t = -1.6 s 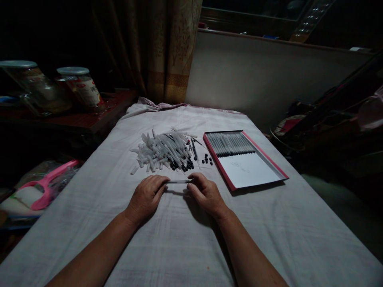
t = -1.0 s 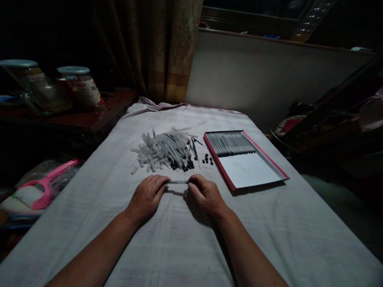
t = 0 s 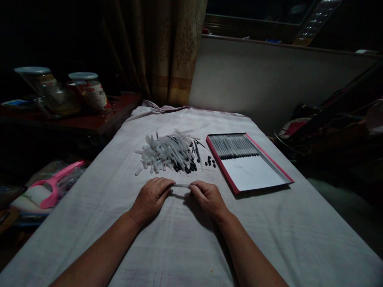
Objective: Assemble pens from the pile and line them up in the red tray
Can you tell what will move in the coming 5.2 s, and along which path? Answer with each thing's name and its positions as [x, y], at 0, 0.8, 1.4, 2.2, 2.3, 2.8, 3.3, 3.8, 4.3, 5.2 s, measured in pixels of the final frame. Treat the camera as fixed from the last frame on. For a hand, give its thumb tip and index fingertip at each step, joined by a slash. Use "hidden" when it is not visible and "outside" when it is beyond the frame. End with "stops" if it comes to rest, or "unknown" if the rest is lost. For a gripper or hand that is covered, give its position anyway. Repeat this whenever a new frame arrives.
translucent pen: [179, 186] [184, 174] [182, 178] [180, 189] [180, 190] [239, 140] [231, 145] [231, 145] hidden hidden
translucent pen cap: hidden [148, 171] [159, 179] [170, 189] [170, 189] [232, 133] hidden hidden hidden hidden
left hand: [172, 189]/[176, 185] [149, 173]/[149, 171] [160, 182]/[161, 178] [169, 191]/[172, 188] [169, 191]/[172, 188] [167, 178]/[167, 167] [166, 176]/[166, 170] stops
right hand: [190, 186]/[188, 192] [202, 177]/[200, 177] [200, 179]/[198, 180] [190, 191]/[184, 193] [190, 191]/[184, 193] [242, 147]/[240, 147] [233, 145]/[234, 145] [233, 144]/[233, 146] [198, 140]/[196, 137] [193, 134]/[192, 135]

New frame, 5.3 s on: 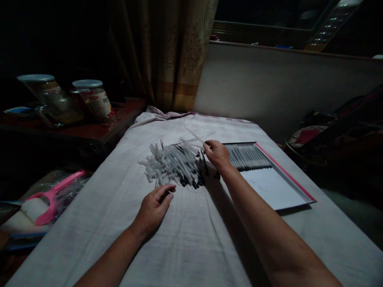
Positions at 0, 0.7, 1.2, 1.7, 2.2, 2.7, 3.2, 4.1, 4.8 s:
translucent pen barrel: [196, 137] [176, 193] [173, 194] [175, 194] [179, 197] [176, 196] [181, 199] [184, 203] [184, 203]
black ink refill: hidden hidden [207, 187] [209, 191] [188, 198] hidden hidden hidden hidden
black pen end plug: hidden hidden [195, 195] [195, 195] [195, 195] [195, 194] [197, 202] [195, 205] [195, 205]
left hand: [171, 194]/[175, 187] [173, 199]/[175, 192] [171, 197]/[175, 190] [172, 198]/[175, 191] [174, 202]/[179, 194] [170, 200]/[178, 192] [175, 204]/[181, 195] [179, 208]/[185, 200] [179, 208]/[184, 200]
right hand: [203, 146]/[202, 146] [196, 191]/[197, 192] [221, 190]/[218, 188] [230, 188]/[228, 188] [209, 198]/[203, 192] [196, 197]/[195, 196] [199, 202]/[196, 200] [196, 207]/[192, 206] [197, 208]/[193, 207]

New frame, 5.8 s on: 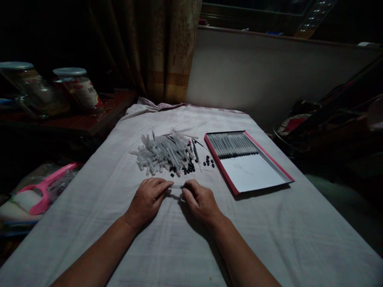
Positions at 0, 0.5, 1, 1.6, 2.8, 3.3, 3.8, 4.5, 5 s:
translucent pen barrel: [172, 187] [174, 186] [178, 191] [193, 185] [186, 199] [240, 139] [233, 145] [232, 144] hidden
translucent pen cap: hidden hidden hidden [153, 164] [176, 198] hidden hidden hidden hidden
left hand: [168, 190]/[174, 184] [169, 192]/[175, 184] [171, 194]/[175, 186] [154, 170]/[156, 168] [175, 201]/[179, 198] [164, 180]/[162, 168] [163, 177]/[160, 170] [164, 178]/[163, 171] [164, 178]/[164, 171]
right hand: [184, 189]/[182, 191] [185, 185]/[188, 200] [188, 191]/[184, 191] [209, 186]/[205, 185] [197, 201]/[192, 208] [245, 146]/[244, 146] [236, 144]/[235, 145] [235, 144]/[233, 146] [193, 144]/[193, 145]

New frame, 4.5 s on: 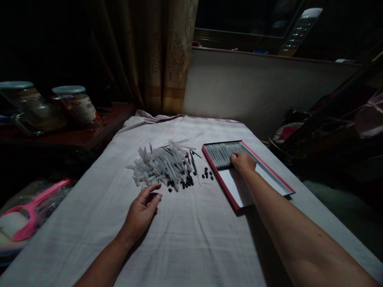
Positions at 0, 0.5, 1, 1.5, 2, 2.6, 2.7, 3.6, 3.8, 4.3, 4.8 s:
translucent pen barrel: hidden hidden [183, 154] [172, 197] [160, 193] [159, 195] [158, 192] [158, 196] [159, 198] [149, 191] [164, 199]
black ink refill: hidden hidden hidden [192, 165] [193, 164] [196, 167] [190, 184] [183, 194] [172, 198] hidden hidden
black pen end plug: hidden hidden hidden hidden hidden hidden hidden [169, 190] [169, 190] [170, 190] [180, 200]
left hand: [161, 195]/[161, 186] [162, 195]/[161, 187] [160, 196]/[162, 187] [164, 204]/[167, 198] [158, 199]/[164, 190] [157, 199]/[162, 193] [154, 197]/[159, 191] [154, 199]/[159, 193] [155, 200]/[162, 195] [147, 194]/[151, 187] [158, 203]/[164, 196]
right hand: [233, 155]/[232, 156] [191, 157]/[191, 158] [188, 160]/[186, 162] [184, 186]/[184, 195] [196, 172]/[198, 173] [203, 175]/[199, 175] [201, 184]/[196, 183] [197, 193]/[190, 194] [185, 197]/[179, 197] [171, 191]/[171, 191] [181, 201]/[179, 199]

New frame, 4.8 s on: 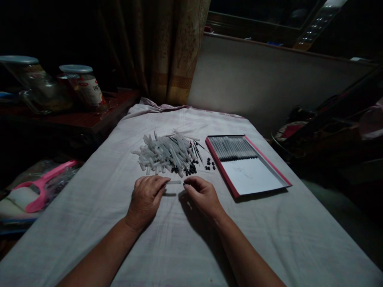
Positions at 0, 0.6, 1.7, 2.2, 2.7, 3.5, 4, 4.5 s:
translucent pen barrel: [169, 183] [172, 185] [175, 187] [175, 188] [175, 188] [177, 188] [193, 182] [199, 179]
left hand: [164, 186]/[169, 180] [167, 189]/[172, 183] [169, 191]/[174, 185] [169, 191]/[174, 186] [170, 191]/[174, 186] [171, 192]/[177, 186] [168, 171]/[167, 167] [171, 169]/[171, 166]
right hand: [186, 185]/[183, 184] [186, 187]/[183, 185] [188, 190]/[185, 190] [189, 190]/[185, 189] [188, 191]/[186, 192] [189, 187]/[189, 199] [207, 186]/[203, 189] [214, 184]/[209, 183]

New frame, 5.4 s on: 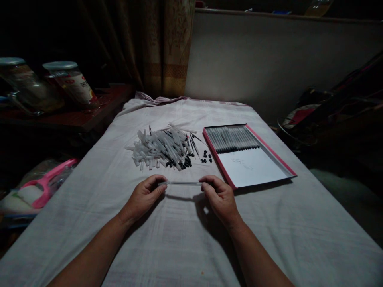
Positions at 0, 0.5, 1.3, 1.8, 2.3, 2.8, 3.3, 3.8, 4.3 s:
translucent pen barrel: [184, 183] [180, 193] [243, 135] [233, 138] [232, 138] hidden hidden hidden hidden
translucent pen cap: [163, 183] [169, 192] hidden hidden hidden hidden hidden hidden hidden
translucent pen barrel: hidden hidden hidden hidden [192, 119] [192, 119] [193, 122] [168, 159] [159, 172]
left hand: [166, 186]/[167, 182] [170, 194]/[171, 194] [166, 179]/[166, 170] [165, 177]/[165, 175] [166, 178]/[166, 176] [165, 178]/[166, 176] [164, 178]/[167, 176] [160, 180]/[164, 169] [159, 179]/[164, 173]
right hand: [203, 183]/[197, 184] [192, 194]/[186, 198] [246, 142]/[245, 140] [235, 137]/[234, 139] [234, 136]/[234, 138] [199, 134]/[198, 132] [195, 131]/[196, 132] [184, 159]/[182, 159] [200, 142]/[199, 143]

